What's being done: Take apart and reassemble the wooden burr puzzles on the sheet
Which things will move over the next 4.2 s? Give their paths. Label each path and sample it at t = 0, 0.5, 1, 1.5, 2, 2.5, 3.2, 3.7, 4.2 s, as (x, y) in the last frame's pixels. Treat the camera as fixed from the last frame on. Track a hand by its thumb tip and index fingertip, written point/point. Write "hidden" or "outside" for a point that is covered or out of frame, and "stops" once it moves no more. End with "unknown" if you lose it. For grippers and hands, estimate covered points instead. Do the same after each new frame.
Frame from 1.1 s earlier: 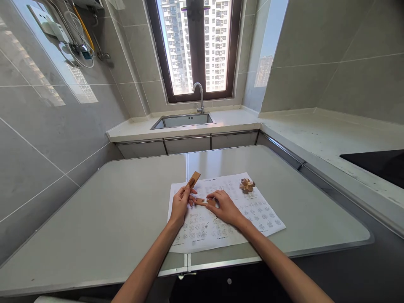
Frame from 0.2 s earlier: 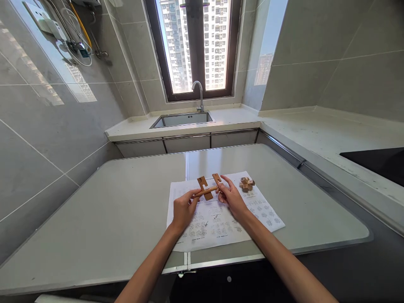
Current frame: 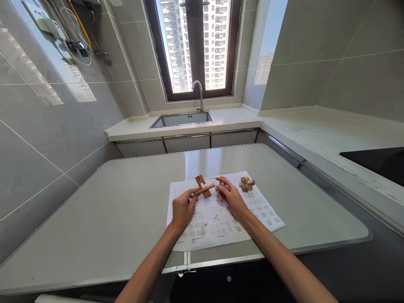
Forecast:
notched wooden puzzle piece: (203, 190) (200, 187) (204, 188) (206, 188) (207, 190) (205, 193) (203, 196) (205, 201) (204, 204)
notched wooden puzzle piece: (203, 187) (200, 184) (203, 186) (205, 186) (207, 190) (208, 188) (209, 190) (208, 196) (209, 203)
notched wooden puzzle piece: (220, 187) (221, 183) (224, 185) (219, 184) (217, 185) (214, 187) (216, 192) (216, 195) (214, 199)
left hand: (197, 195)/(200, 190) (198, 192)/(199, 189) (203, 193)/(203, 192) (204, 193)/(204, 195) (206, 195)/(206, 197) (204, 194)/(205, 195) (209, 200)/(207, 200) (213, 206)/(211, 189) (212, 209)/(209, 187)
right hand: (217, 185)/(216, 179) (223, 180)/(215, 179) (226, 177)/(217, 183) (221, 181)/(214, 180) (220, 182)/(211, 179) (218, 183)/(212, 181) (216, 186)/(215, 192) (213, 189)/(214, 195) (212, 191)/(212, 196)

